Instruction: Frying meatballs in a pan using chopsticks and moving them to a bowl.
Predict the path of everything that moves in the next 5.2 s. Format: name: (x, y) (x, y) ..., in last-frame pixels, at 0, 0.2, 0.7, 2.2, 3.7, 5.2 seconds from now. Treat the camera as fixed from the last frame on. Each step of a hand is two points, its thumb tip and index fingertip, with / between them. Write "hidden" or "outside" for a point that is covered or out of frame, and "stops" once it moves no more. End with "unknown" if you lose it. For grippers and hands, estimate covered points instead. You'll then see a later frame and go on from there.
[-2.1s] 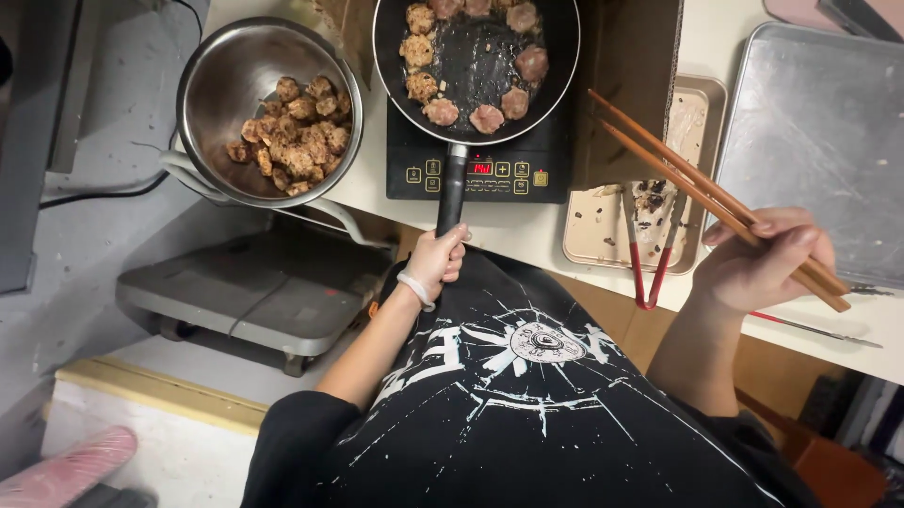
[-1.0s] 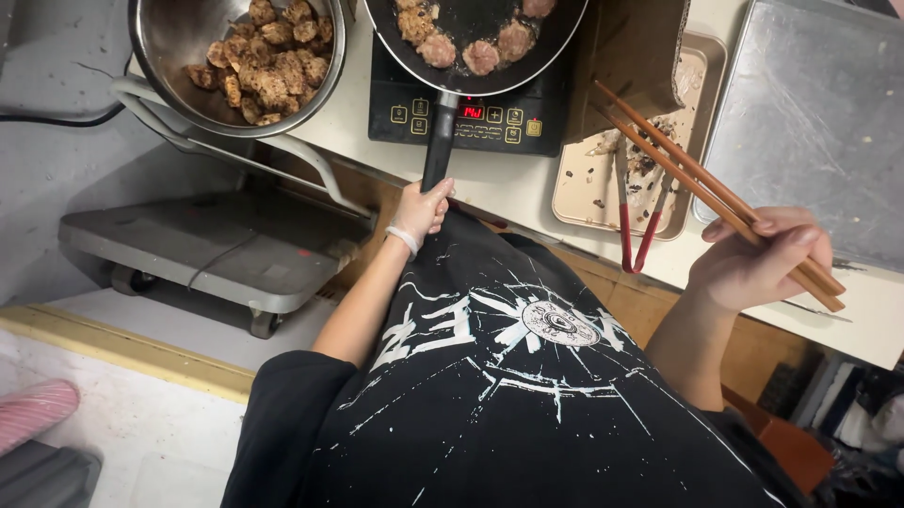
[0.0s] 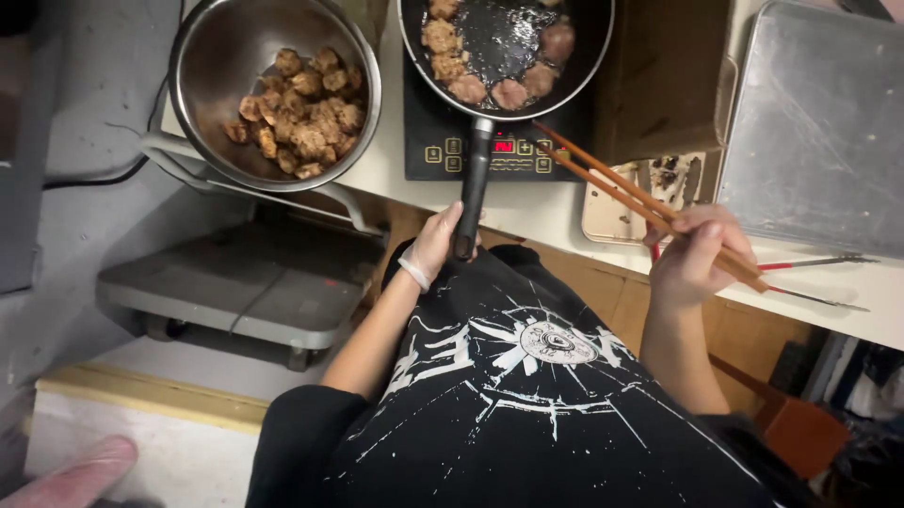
pair of wooden chopsticks: (650, 207) (613, 145) (583, 90) (533, 81) (538, 97) (509, 42)
meatball: (508, 93) (508, 93) (508, 93) (483, 40) (504, 70) (502, 74)
meatball: (468, 89) (468, 89) (468, 89) (468, 89) (468, 89) (449, 21)
left hand: (458, 202)/(477, 214) (421, 213)/(426, 218) (342, 232)/(348, 240) (379, 159)/(388, 161) (381, 167)/(390, 169) (384, 173)/(392, 176)
right hand: (718, 217)/(694, 222) (674, 154)/(654, 162) (623, 79)/(607, 98) (522, 122)/(531, 104) (531, 125)/(535, 105) (530, 44)/(528, 43)

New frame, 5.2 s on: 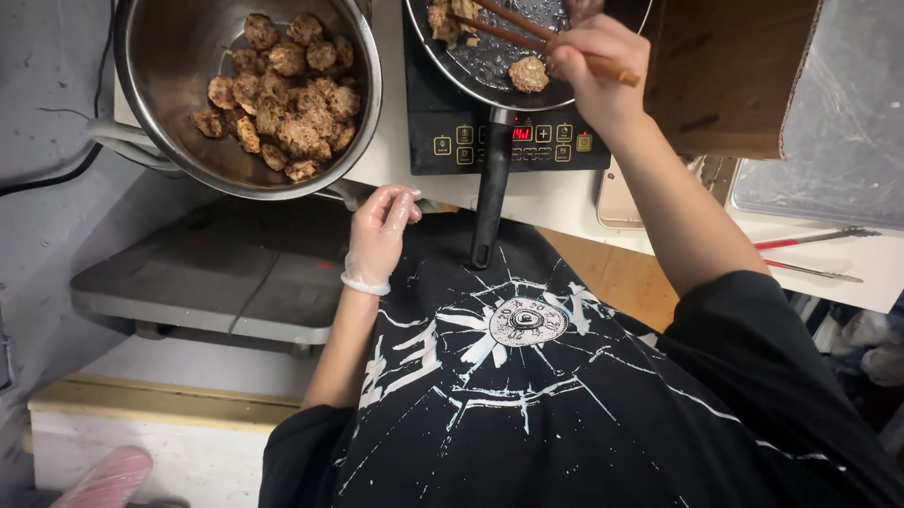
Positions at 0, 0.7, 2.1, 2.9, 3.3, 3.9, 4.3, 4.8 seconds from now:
pair of wooden chopsticks: (544, 42) (631, 71) (663, 33) (661, 66) (651, 69) (683, 122) (755, 160) (747, 166)
black frying pan: (527, 17) (527, 17) (527, 17) (527, 17) (527, 17) (545, 14) (578, 28) (605, 35)
meatball: (463, 8) (490, 69) stops
meatball: (566, 42) (566, 42) (590, 8) (563, 34) (576, 57) (604, 62) stops
left hand: (408, 197)/(416, 197) (411, 198)/(419, 199) (414, 200)/(421, 200) (409, 201)/(417, 202) (414, 201)/(422, 201) (517, 228)/(528, 229) (523, 225)/(522, 227) (527, 219)/(524, 222)
right hand: (570, 44)/(567, 43) (652, 63)/(642, 81) (674, 29)/(667, 38) (653, 57)/(655, 71) (644, 66)/(648, 74) (692, 126)/(683, 140) (801, 174)/(765, 180) (790, 171)/(759, 176)

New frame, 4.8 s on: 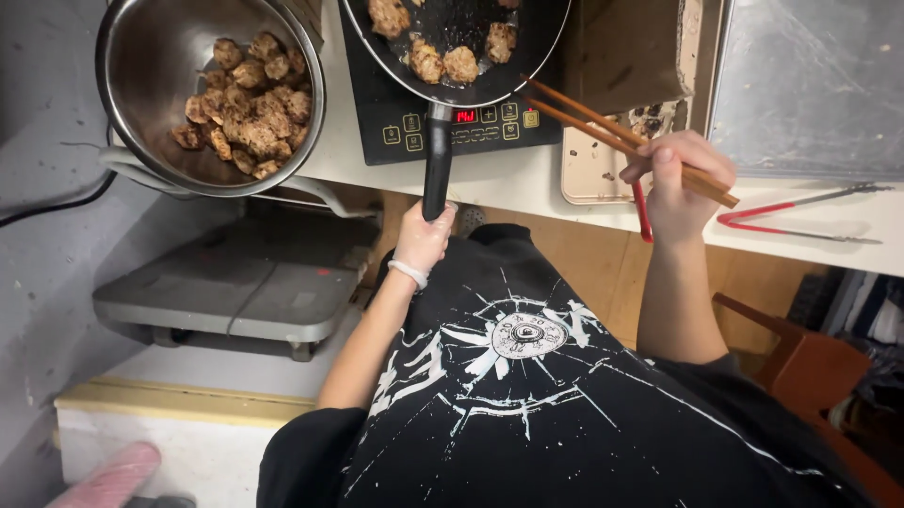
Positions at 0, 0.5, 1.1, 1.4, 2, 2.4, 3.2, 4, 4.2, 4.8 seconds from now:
pair of wooden chopsticks: (630, 143) (630, 146) (629, 142) (626, 138) (628, 137) (604, 115) (492, 62) (591, 71) (575, 54) (589, 36)
black frying pan: (458, 14) (464, 15) (464, 16) (466, 14) (462, 7) (478, 15) (454, 4) stops
meatball: hidden (413, 29) (413, 29) (413, 29) (413, 29) (413, 29) (363, 27) (391, 24) stops
left hand: (453, 209)/(451, 212) (455, 207)/(452, 213) (454, 216)/(453, 223) (453, 216)/(452, 224) (455, 217)/(453, 221) (465, 220)/(461, 222) (464, 216)/(468, 219) (414, 199)/(429, 205) stops
right hand: (664, 144)/(646, 154) (662, 144)/(644, 154) (659, 139)/(643, 150) (657, 136)/(642, 147) (654, 134)/(641, 145) (629, 113)/(618, 126) (514, 66)/(515, 71) (578, 83)/(588, 72) (557, 85)/(570, 72) (595, 32)/(600, 43)

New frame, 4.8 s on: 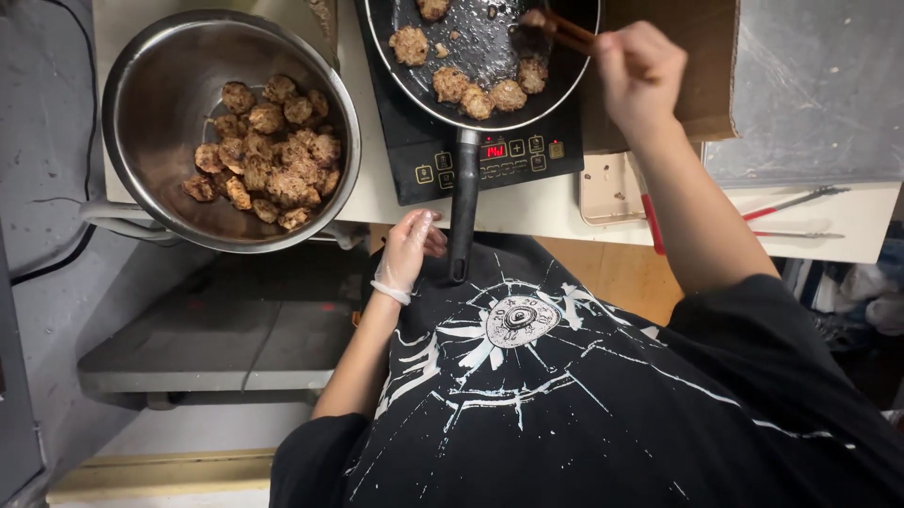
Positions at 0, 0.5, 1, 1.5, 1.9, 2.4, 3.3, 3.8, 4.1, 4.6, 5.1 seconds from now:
pair of wooden chopsticks: (593, 44) (614, 39) (578, 26) (551, 24) (599, 8) outside outside (524, 4) outside outside outside
right hand: (600, 40)/(604, 49) (620, 28)/(619, 38) (576, 31)/(583, 31) (540, 48)/(551, 40) (590, 19)/(599, 12) outside outside (512, 42)/(522, 23) (527, 24)/(534, 10) outside outside

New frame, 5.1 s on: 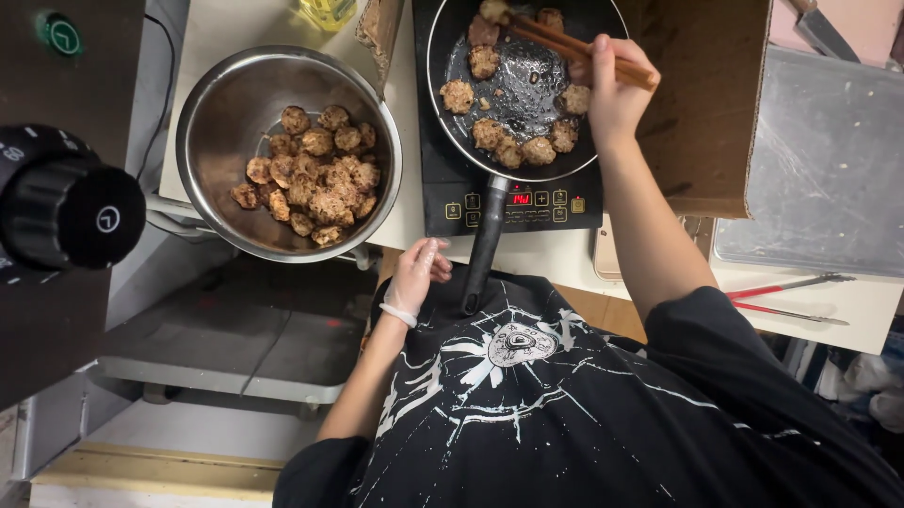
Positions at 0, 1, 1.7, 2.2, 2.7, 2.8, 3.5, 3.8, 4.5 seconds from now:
pair of wooden chopsticks: (582, 51) (553, 92) (551, 70) (552, 90) (547, 64) (550, 64) (524, 91) (526, 86) (562, 89)
meatball: (493, 11) (527, 31) stops
meatball: (483, 31) (483, 31) (483, 13) (478, 34) (473, 18) (470, 22) (474, 34) (494, 25) (488, 25)
meatball: (483, 62) (470, 69) (457, 75) stops
right hand: (604, 42)/(594, 52) (556, 86)/(558, 92) (558, 69)/(556, 77) (559, 83)/(558, 89) (560, 64)/(554, 71) (565, 65)/(559, 72) (517, 124)/(524, 109) (513, 120)/(523, 107) (576, 83)/(567, 87)

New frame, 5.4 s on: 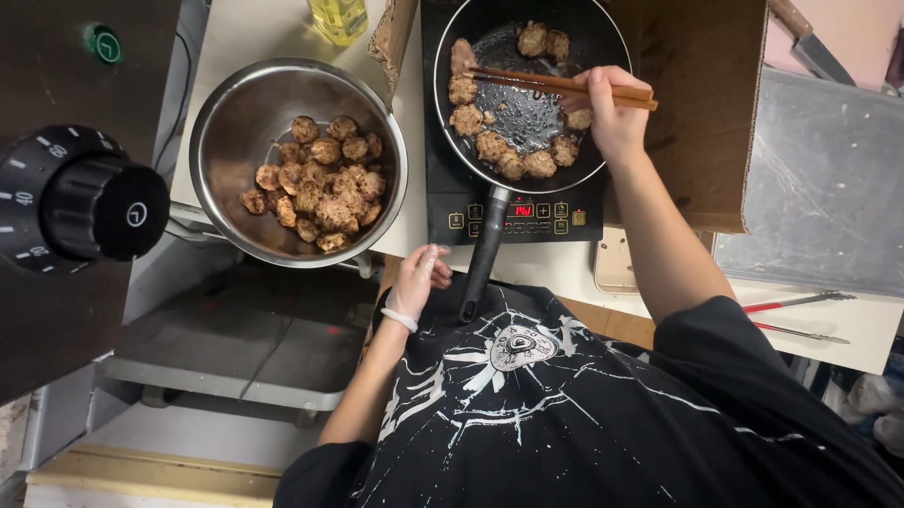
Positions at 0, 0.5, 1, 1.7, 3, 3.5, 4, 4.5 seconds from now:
pair of wooden chopsticks: (562, 87) (551, 98) (543, 76) (669, 130) (492, 123) (491, 123) (488, 138) (553, 172)
meatball: (462, 56) (467, 56) (469, 31) (472, 40) (431, 96) (437, 80) (437, 95) (515, 130)
left hand: (432, 248)/(447, 254) (432, 248)/(446, 253) (430, 248)/(444, 253) (436, 238)/(455, 248) (360, 65)/(349, 54) (372, 59)/(368, 62) (398, 63)/(397, 68) (448, 225)/(452, 185)
right hand: (601, 70)/(583, 80) (560, 95)/(555, 97) (568, 70)/(556, 74) (710, 138)/(685, 142) (502, 114)/(490, 118) (498, 115)/(488, 118) (503, 136)/(492, 136) (561, 168)/(553, 168)

